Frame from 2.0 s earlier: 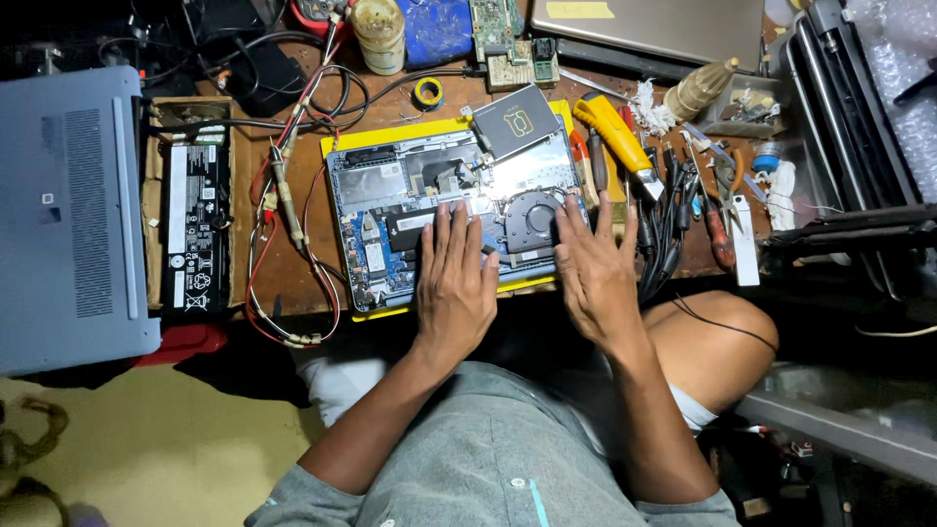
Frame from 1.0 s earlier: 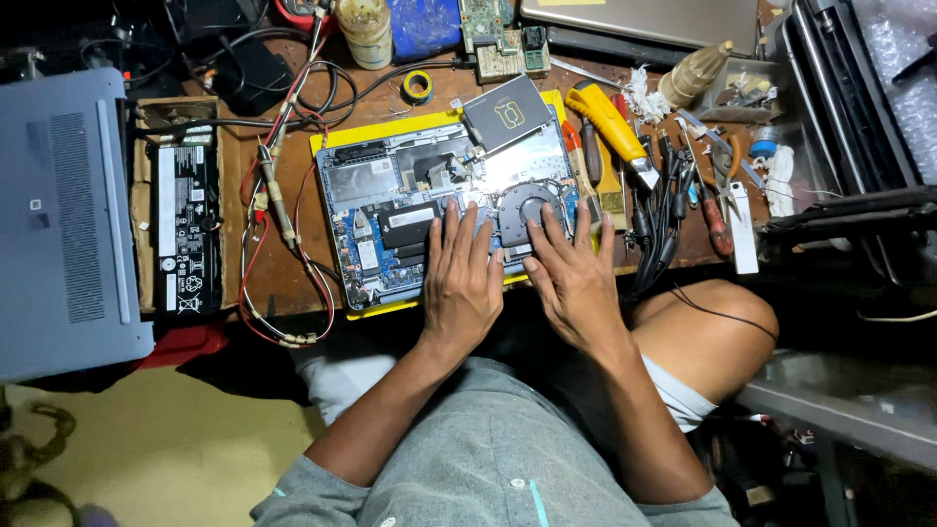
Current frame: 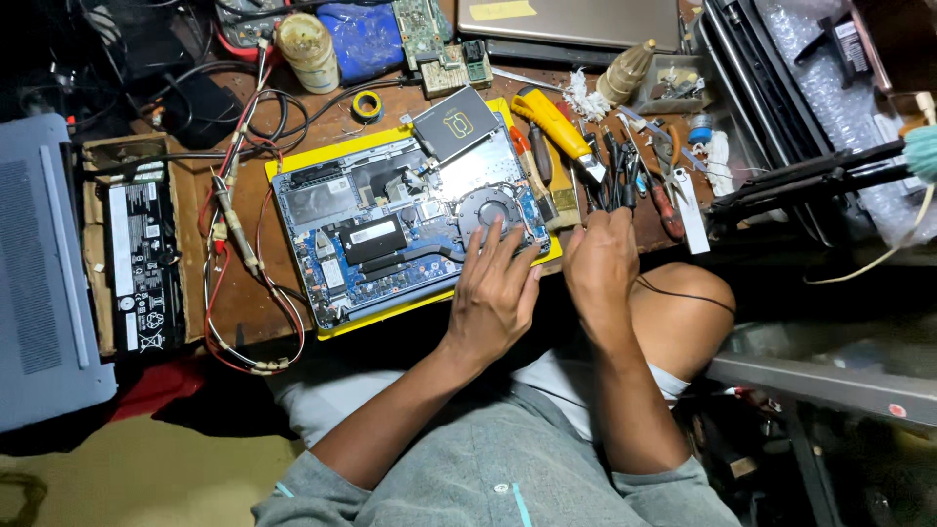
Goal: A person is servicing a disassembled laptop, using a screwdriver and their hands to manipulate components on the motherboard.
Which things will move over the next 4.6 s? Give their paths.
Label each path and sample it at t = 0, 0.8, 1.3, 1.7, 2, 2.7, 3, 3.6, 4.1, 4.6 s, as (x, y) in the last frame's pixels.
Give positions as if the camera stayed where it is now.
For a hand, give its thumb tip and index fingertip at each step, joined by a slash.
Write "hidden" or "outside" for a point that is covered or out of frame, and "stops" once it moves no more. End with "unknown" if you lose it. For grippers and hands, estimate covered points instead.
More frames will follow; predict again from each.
red-handled screwdriver: (571, 126) (651, 151) (594, 164) (591, 193) (587, 196) (589, 203) (587, 206) (590, 210) (588, 214) (587, 216)
left hand: (539, 270)/(538, 248) (553, 249)/(552, 230) (536, 251)/(541, 234) (488, 245)/(486, 223) (485, 244)/(479, 221) (485, 244)/(480, 229) (487, 244)/(480, 232) stops
right hand: (579, 231)/(589, 225) (695, 204)/(682, 187) (542, 239)/(552, 201) (531, 222)/(534, 212) (533, 221)/(535, 213) (535, 221)/(538, 214) stops

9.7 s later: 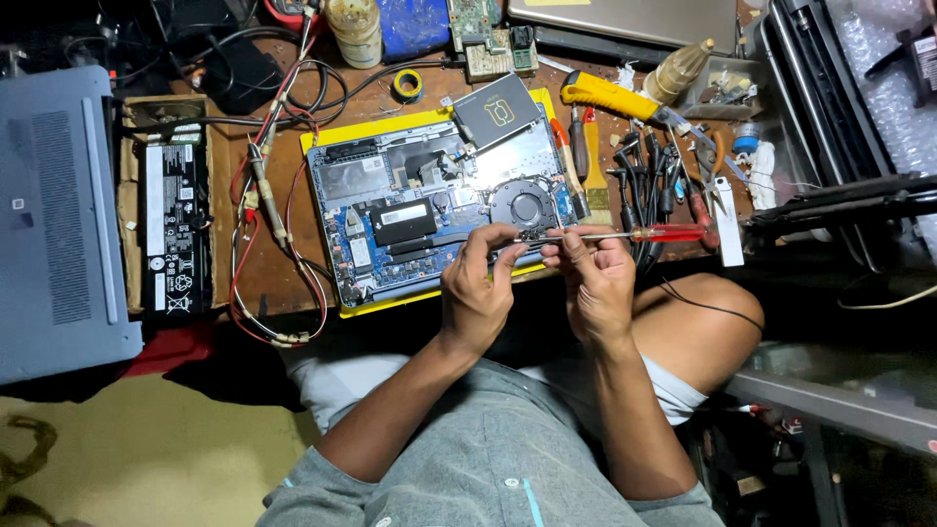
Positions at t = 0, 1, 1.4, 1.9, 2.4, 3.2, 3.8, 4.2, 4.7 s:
red-handled screwdriver: (621, 236) (630, 256) (625, 254) (643, 259) (642, 256) (675, 257) (712, 230) (676, 216) (643, 213)
left hand: (520, 248)/(511, 232) (526, 253)/(526, 251) (520, 253)/(520, 249) (500, 229)/(506, 228) (500, 226)/(509, 226) (506, 233)/(517, 212) (545, 244)/(568, 217) (546, 243)/(567, 213) (564, 235)/(574, 207)
right hand: (569, 234)/(568, 229) (565, 250)/(567, 249) (562, 251)/(565, 248) (579, 241)/(582, 240) (577, 235)/(581, 235) (621, 235)/(615, 235) (648, 217)/(640, 222) (609, 218)/(608, 225) (585, 214)/(611, 236)

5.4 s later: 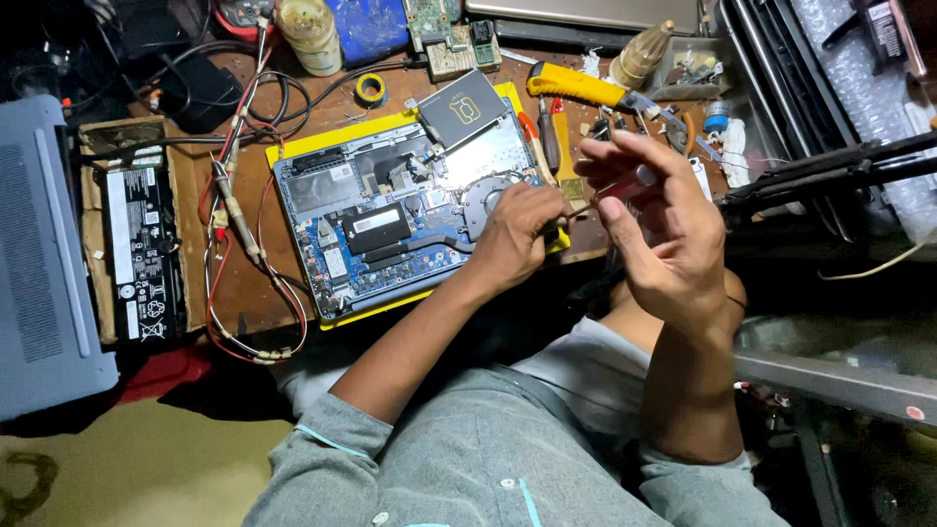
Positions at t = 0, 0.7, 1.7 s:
red-handled screwdriver: (608, 195) (608, 196) (658, 197)
left hand: (558, 221)/(570, 233) (581, 214)/(591, 223) (541, 233)/(533, 195)
right hand: (597, 199)/(613, 140) (588, 206)/(608, 139) (600, 206)/(615, 189)

